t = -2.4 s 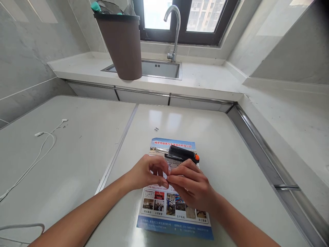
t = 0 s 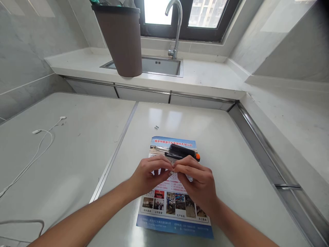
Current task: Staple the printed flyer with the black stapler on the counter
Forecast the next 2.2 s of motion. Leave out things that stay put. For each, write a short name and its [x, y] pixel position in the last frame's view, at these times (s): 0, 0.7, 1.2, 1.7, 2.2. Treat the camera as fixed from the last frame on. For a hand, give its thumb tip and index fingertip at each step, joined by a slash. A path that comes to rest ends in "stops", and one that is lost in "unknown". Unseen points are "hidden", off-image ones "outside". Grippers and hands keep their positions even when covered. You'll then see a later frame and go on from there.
small strip of staples: [172, 170] [171, 163] [170, 164] [171, 165] [171, 168]
left hand: [169, 171]/[175, 172] [163, 158]/[163, 162] [162, 155]/[160, 165] [166, 156]/[159, 172] [171, 162]/[168, 172]
right hand: [179, 169]/[172, 173] [179, 167]/[171, 165] [175, 168]/[170, 165] [176, 168]/[171, 168] [175, 169]/[172, 173]

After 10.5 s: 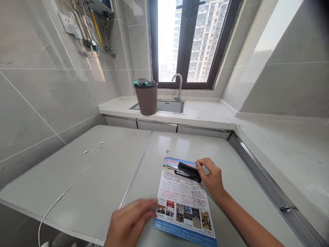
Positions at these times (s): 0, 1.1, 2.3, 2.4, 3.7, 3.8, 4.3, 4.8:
black stapler: [188, 172] [187, 168] [198, 161] [200, 160] [201, 179] [201, 179] [201, 178] [200, 183]
printed flyer: [183, 196] [183, 196] [183, 191] [183, 190] [173, 180] stops
left hand: [153, 200]/[159, 194] [172, 167]/[175, 164] [176, 178]/[178, 163] [175, 175]/[175, 160] [159, 151]/[159, 151] [159, 150]/[159, 150] [160, 150]/[161, 150] [161, 151]/[162, 151]
right hand: [197, 163]/[195, 166] [185, 171]/[185, 165] [201, 165]/[196, 159] [204, 163]/[198, 157] [197, 166]/[202, 177] [197, 166]/[205, 177] [200, 164]/[206, 176] [196, 168]/[203, 180]

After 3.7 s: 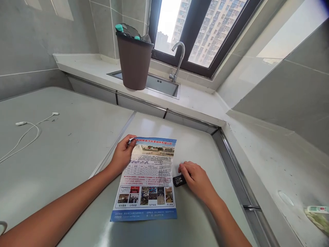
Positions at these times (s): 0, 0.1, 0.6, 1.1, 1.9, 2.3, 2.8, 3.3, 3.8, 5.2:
black stapler: [182, 180] [182, 180] [182, 177] [180, 183] [176, 183] [175, 183] [175, 184] [191, 183] [191, 181] [168, 167]
printed flyer: [149, 176] [149, 175] [149, 176] [149, 178] [148, 177] [147, 176] [147, 176] [147, 176] [149, 182] [167, 190]
left hand: [138, 140]/[138, 139] [138, 139]/[138, 138] [139, 139]/[141, 139] [141, 141]/[141, 139] [140, 141]/[142, 140] [140, 142]/[142, 140] [139, 141]/[142, 140] [140, 141]/[142, 140] [141, 143]/[143, 142] [154, 173]/[157, 160]
right hand: [181, 165]/[183, 177] [181, 164]/[187, 177] [184, 162]/[188, 175] [179, 166]/[183, 180] [176, 168]/[179, 182] [176, 168]/[179, 182] [176, 168]/[178, 181] [171, 170]/[173, 176] [171, 168]/[174, 176] [170, 173]/[168, 168]

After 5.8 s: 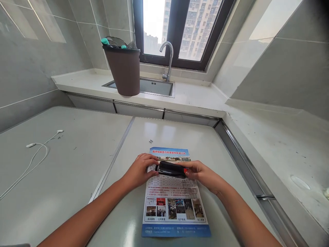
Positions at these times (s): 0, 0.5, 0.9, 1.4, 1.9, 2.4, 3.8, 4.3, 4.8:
black stapler: [172, 169] [171, 170] [173, 168] [169, 166] [169, 168] [176, 160] [173, 163] stops
left hand: [158, 173]/[161, 165] [157, 174]/[158, 163] [157, 167]/[157, 162] [152, 156]/[155, 154] [152, 157]/[157, 154] [149, 152]/[149, 149] [146, 151]/[147, 155] [142, 152]/[145, 150] [148, 144]/[152, 142]
right hand: [183, 174]/[173, 165] [183, 175]/[175, 166] [174, 174]/[172, 169] [177, 178]/[165, 177] [176, 179]/[167, 179] [176, 165]/[178, 161] [194, 158]/[189, 157] [201, 149]/[201, 149] [201, 148]/[198, 151]

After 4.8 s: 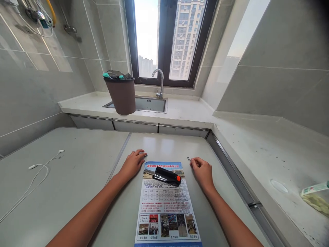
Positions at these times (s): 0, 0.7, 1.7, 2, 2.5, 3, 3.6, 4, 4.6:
black stapler: [167, 176] [167, 177] [165, 180] [165, 180] [166, 180] [167, 179] [170, 177] [171, 177] [166, 191]
left hand: [143, 159]/[147, 156] [141, 165]/[142, 170] [149, 178]/[153, 176] [150, 178]/[153, 176] [150, 179]/[152, 176] [148, 178]/[151, 175] [148, 176]/[150, 174] [147, 176]/[152, 175] [153, 195]/[157, 183]
right hand: [191, 159]/[190, 163] [167, 181]/[166, 167] [167, 182]/[163, 173] [168, 181]/[163, 173] [168, 182]/[163, 173] [169, 180]/[164, 172] [172, 177]/[168, 170] [172, 178]/[169, 170] [168, 190]/[164, 180]

